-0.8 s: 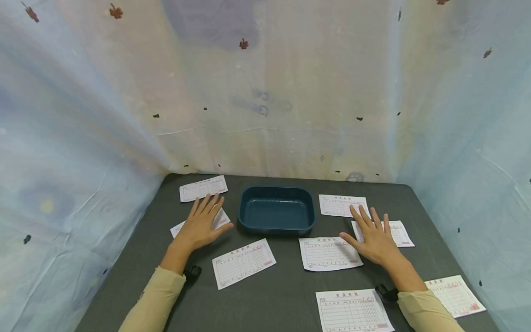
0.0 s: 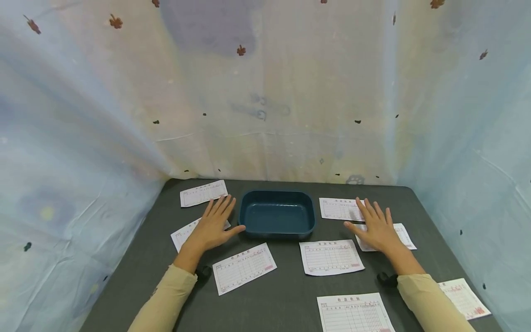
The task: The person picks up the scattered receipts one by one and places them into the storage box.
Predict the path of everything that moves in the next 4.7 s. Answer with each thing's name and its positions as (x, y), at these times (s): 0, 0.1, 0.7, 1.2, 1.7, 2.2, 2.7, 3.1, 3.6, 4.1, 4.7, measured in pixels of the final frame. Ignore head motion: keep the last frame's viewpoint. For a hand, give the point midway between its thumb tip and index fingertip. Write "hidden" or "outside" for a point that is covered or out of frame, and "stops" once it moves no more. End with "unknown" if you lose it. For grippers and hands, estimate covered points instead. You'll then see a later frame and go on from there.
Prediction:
white printed receipt: (343, 209) (343, 209) (343, 209) (343, 209) (343, 210) (343, 210) (340, 210) (340, 208) (342, 200) (333, 193) (304, 200)
left hand: (235, 214) (237, 214) (245, 213) (250, 212) stops
right hand: (349, 212) (349, 211) (354, 207) (359, 212) (358, 214) (359, 215) (364, 206) (363, 208) (367, 203) (358, 199) (329, 204)

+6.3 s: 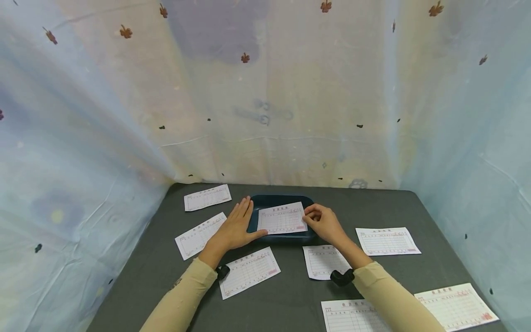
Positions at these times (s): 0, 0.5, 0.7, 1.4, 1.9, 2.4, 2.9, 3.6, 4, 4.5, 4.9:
white printed receipt: (387, 242) (387, 242) (387, 242) (387, 242) (387, 242) (387, 242) (387, 242) (386, 241) (381, 240) (379, 236) (378, 231)
right hand: (301, 217) (303, 217) (305, 216) (340, 220) (369, 228) (393, 234) (406, 239) (406, 242) (408, 240) (405, 234) (406, 229)

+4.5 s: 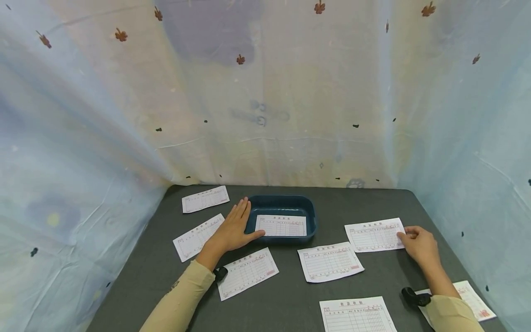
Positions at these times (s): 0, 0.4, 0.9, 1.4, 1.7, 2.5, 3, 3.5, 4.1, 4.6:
white printed receipt: (376, 235) (375, 230) (373, 216) (356, 206) (341, 204) (303, 210) (289, 212) (283, 216) (282, 218) (281, 224)
right hand: (403, 232) (404, 228) (400, 219) (382, 210) (366, 207) (325, 211) (309, 213) (301, 216) (301, 215) (313, 216)

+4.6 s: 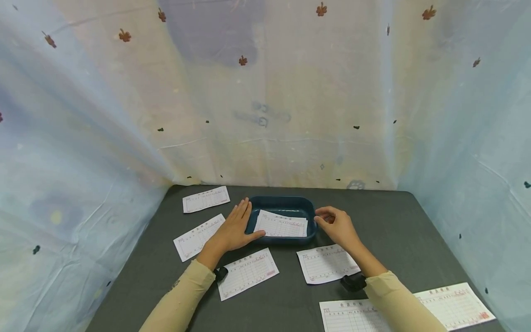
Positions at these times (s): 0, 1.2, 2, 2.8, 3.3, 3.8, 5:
white printed receipt: (329, 264) (329, 264) (328, 264) (327, 262) (331, 257) (334, 252) (312, 222)
right hand: (313, 217) (344, 246) (343, 253) (347, 252) (351, 245) (355, 237) (337, 215)

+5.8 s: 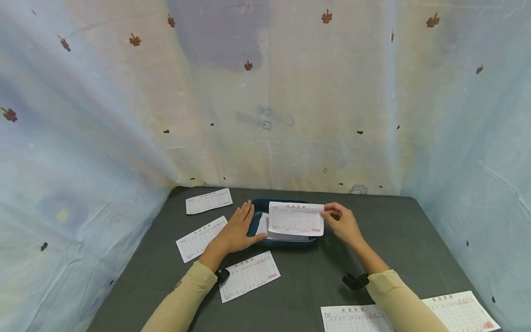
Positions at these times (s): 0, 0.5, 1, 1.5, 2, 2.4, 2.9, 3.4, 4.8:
white printed receipt: (296, 219) (287, 222) (285, 222) (285, 225) (283, 230) stops
right hand: (319, 212) (308, 215) (306, 216) (308, 216) (329, 227) (342, 244) (343, 268) (345, 289) (348, 310)

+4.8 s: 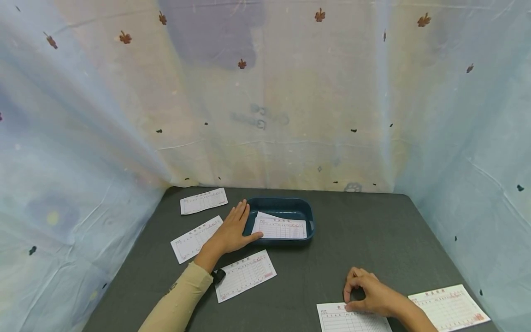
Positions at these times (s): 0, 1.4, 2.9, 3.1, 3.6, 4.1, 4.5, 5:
white printed receipt: (353, 321) (355, 318) (309, 233) (303, 226) (286, 212) (281, 222) (283, 226) (281, 227)
right hand: (343, 307) (344, 302) (310, 222) (305, 214) (290, 202) (281, 211) (279, 217) (278, 218)

